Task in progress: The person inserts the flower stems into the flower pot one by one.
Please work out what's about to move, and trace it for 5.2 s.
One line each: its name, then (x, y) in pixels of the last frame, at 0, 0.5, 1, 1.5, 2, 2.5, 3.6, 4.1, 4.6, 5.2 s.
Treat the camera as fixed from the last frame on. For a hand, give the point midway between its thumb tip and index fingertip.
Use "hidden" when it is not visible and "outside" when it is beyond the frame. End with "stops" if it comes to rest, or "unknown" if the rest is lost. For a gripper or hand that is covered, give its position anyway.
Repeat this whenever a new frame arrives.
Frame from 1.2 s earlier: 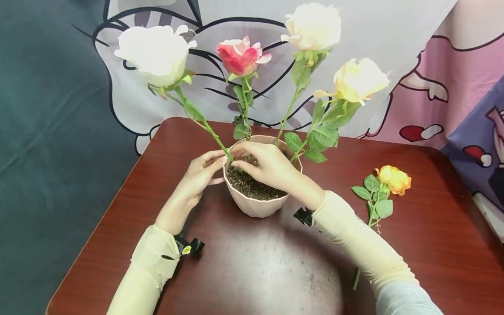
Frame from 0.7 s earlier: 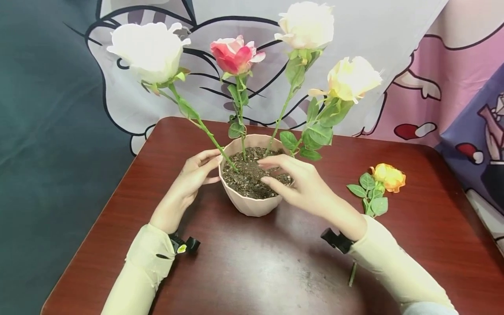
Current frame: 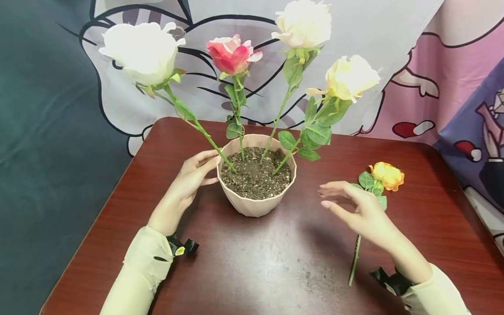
orange rose with leafy stem: (373, 190) (373, 190) (369, 200) (365, 198) (364, 199) (381, 184) (433, 174) (425, 152) (396, 126) (283, 103)
right hand: (322, 199) (342, 219) (359, 234) (360, 243) (361, 244) (368, 225) (391, 201) (371, 176) (311, 157) (269, 157)

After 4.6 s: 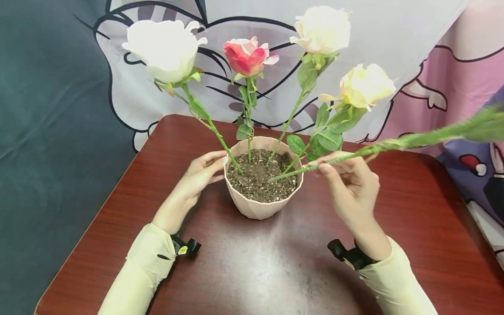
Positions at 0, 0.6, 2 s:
orange rose with leafy stem: (441, 136) (318, 107) (288, 107)
right hand: (324, 162) (279, 160) (267, 162)

